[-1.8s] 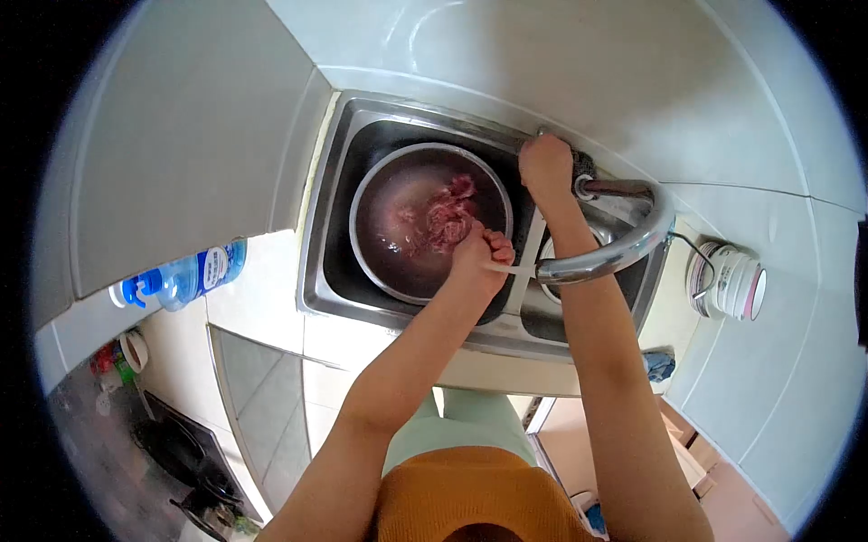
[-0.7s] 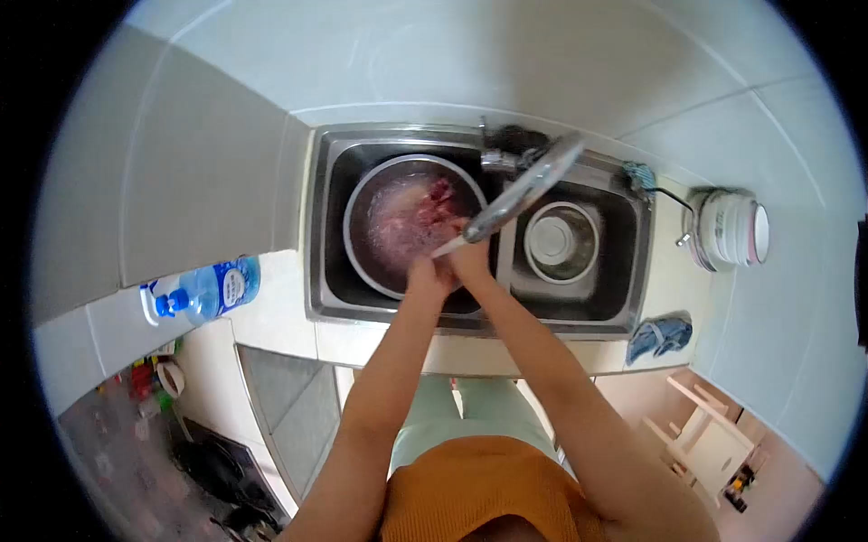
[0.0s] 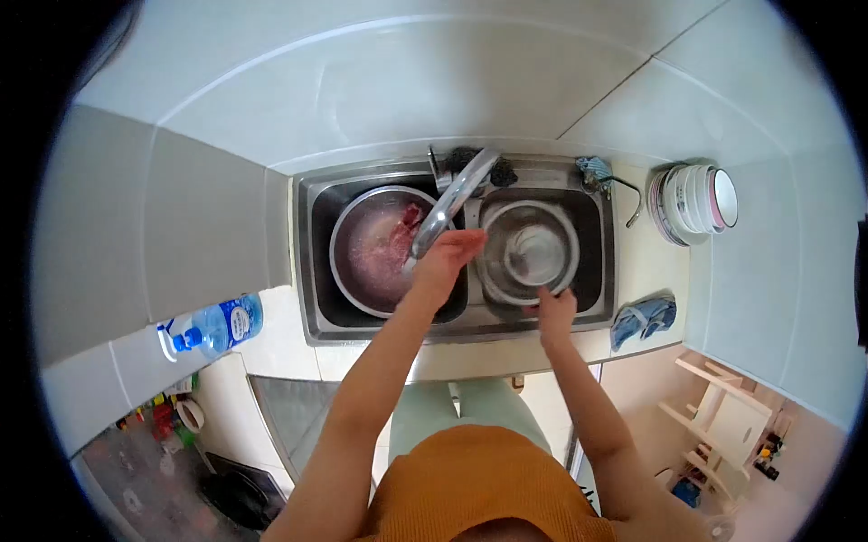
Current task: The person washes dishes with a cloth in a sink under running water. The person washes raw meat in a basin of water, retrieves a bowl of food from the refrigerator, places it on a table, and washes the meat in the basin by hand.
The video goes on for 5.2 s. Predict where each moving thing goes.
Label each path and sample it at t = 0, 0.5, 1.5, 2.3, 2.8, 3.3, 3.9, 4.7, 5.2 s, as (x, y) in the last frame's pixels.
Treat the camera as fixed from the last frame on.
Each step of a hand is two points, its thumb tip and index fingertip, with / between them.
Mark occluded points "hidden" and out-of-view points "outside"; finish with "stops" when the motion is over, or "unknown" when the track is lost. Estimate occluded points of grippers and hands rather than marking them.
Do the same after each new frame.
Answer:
small steel bowl: (528, 252) (401, 251) (415, 275) (412, 274) (363, 246) (341, 249) (537, 258) (612, 309) hidden
chrome faucet handle: (435, 169) (435, 169) (435, 169) (435, 168) (453, 149) (453, 149) (453, 149) (453, 149) hidden
blue-gray cloth: (643, 318) (643, 318) (643, 318) (643, 318) (643, 318) (643, 318) (643, 318) (666, 320) (658, 310)
left hand: (458, 235)/(472, 237) (413, 307)/(411, 300) (374, 284)/(376, 263) (381, 305)/(380, 287) (333, 292)/(314, 243) (315, 283)/(308, 261) (508, 269)/(498, 237) (658, 311)/(636, 297) (673, 317)/(678, 295)
right hand: (540, 286)/(541, 286) (428, 279)/(437, 272) (444, 262)/(449, 241) (404, 183)/(427, 163) (409, 230)/(398, 230) (433, 260)/(438, 247) (566, 300)/(571, 291) (657, 331)/(674, 318) (671, 435)/(679, 431)

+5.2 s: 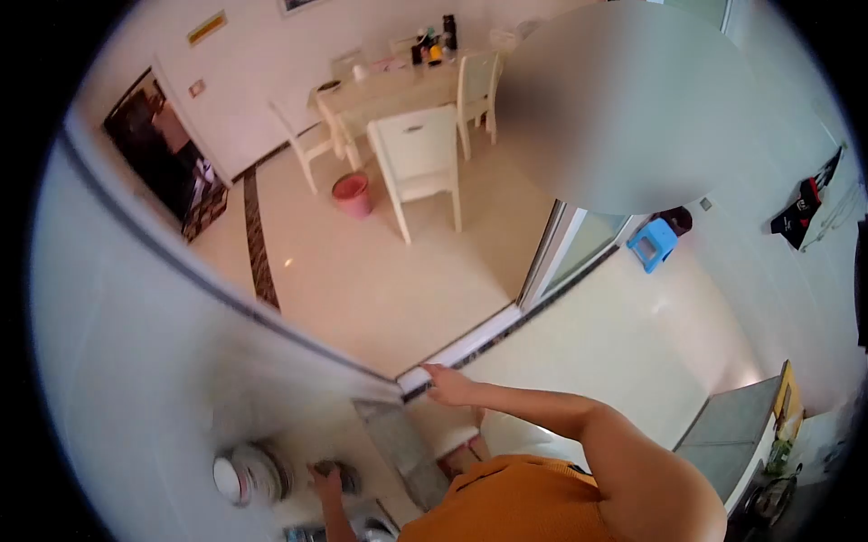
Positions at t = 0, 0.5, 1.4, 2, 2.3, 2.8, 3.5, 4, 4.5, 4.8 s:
beige upper refrigerator door: hidden (646, 26) (646, 26) (649, 22) (649, 19) (651, 24) (715, 90) (723, 119) (713, 110) (707, 85)
white bowl of cut fruit: hidden hidden hidden hidden hidden (660, 42) (660, 42) (664, 44) (660, 42) (628, 38)
left hand: (329, 466)/(313, 465) (376, 298)/(367, 300) (549, 74)/(551, 71) (592, 40)/(593, 37) (590, 35)/(591, 36) (572, 40)/(571, 41) (659, 39)/(660, 43) (662, 40)/(665, 44) (654, 38)/(657, 43) (620, 33)/(624, 38)
right hand: (429, 391)/(423, 365) (459, 241)/(462, 238) (551, 102)/(557, 106) (574, 64)/(578, 67) (567, 55)/(571, 54) (570, 42)/(580, 39) (625, 83)/(633, 94) (639, 118)/(641, 131) (638, 109)/(634, 120) (627, 80)/(624, 91)

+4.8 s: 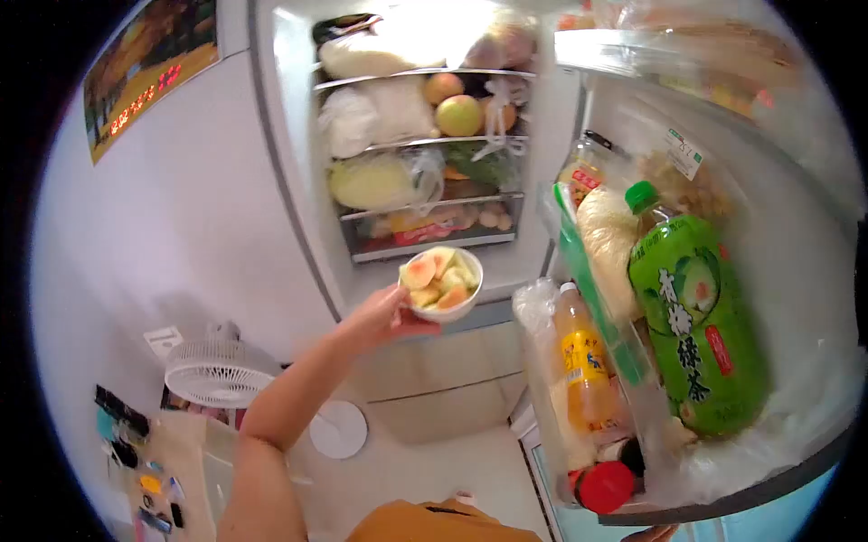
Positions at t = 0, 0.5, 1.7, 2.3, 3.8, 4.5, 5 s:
beige upper refrigerator door: (685, 271) (619, 413) (511, 244) (511, 244) hidden hidden hidden
white bowl of cut fruit: (441, 282) (206, 524) outside hidden hidden hidden hidden
left hand: (413, 289)/(428, 287) outside/(195, 524) outside (519, 517)/(517, 517) outside unknown
right hand: (669, 495)/(662, 504) outside outside outside unknown

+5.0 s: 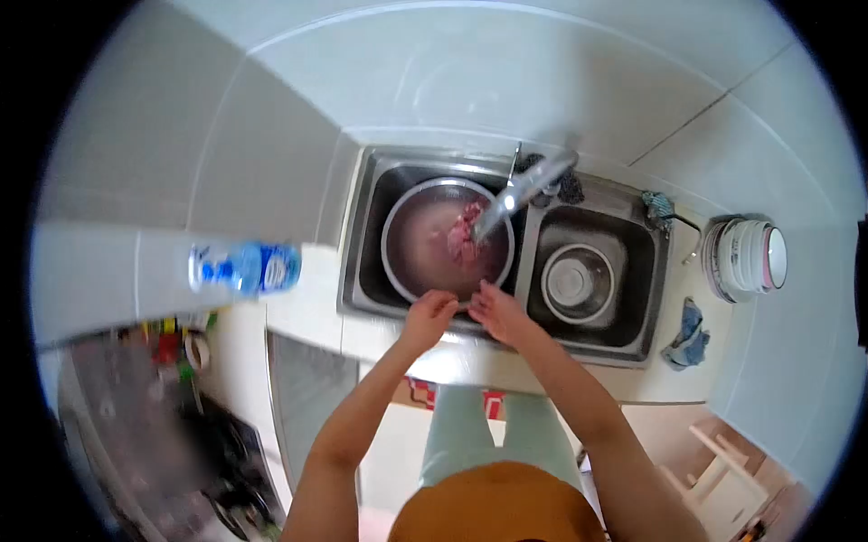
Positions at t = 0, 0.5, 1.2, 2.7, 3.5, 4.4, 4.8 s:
raw red meat: (464, 234) (464, 238) (456, 241) (443, 261) (448, 257) (448, 252) (450, 238)
left hand: (452, 306)/(451, 299) (443, 255)/(439, 244) (443, 283)/(439, 272) (449, 255)/(449, 236) (452, 247)/(445, 243) (456, 239)/(444, 235) (454, 230)/(442, 221)
right hand: (484, 280)/(477, 286) (473, 253)/(470, 259) (456, 255)/(471, 251) (455, 257)/(466, 242) (445, 252)/(461, 249) (449, 252)/(464, 245) (451, 245)/(449, 250)

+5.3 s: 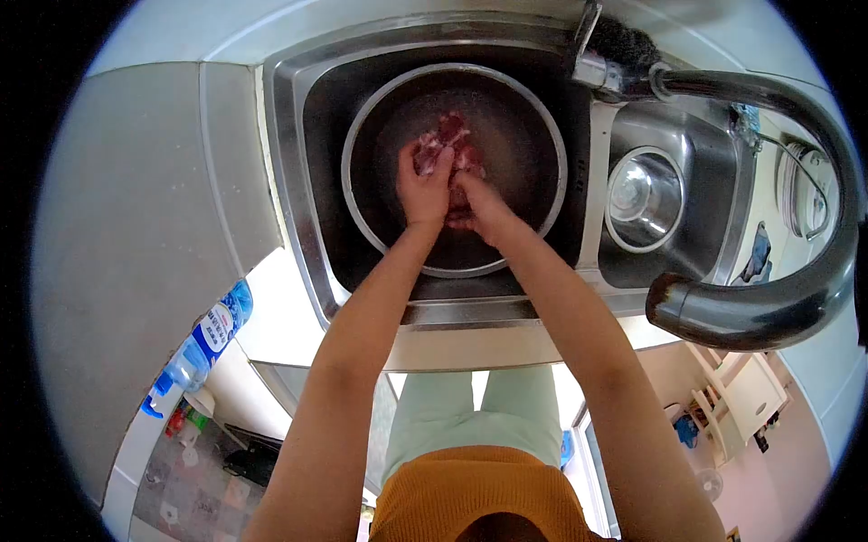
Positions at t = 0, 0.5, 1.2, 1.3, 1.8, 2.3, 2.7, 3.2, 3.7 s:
right hand: (456, 176)/(445, 181) (457, 180)/(448, 185) (455, 170)/(458, 167) (458, 171)/(461, 168) (453, 174)/(457, 168) (453, 175)/(451, 177) (460, 181)/(460, 176) (455, 183)/(465, 180) (452, 182)/(472, 182)

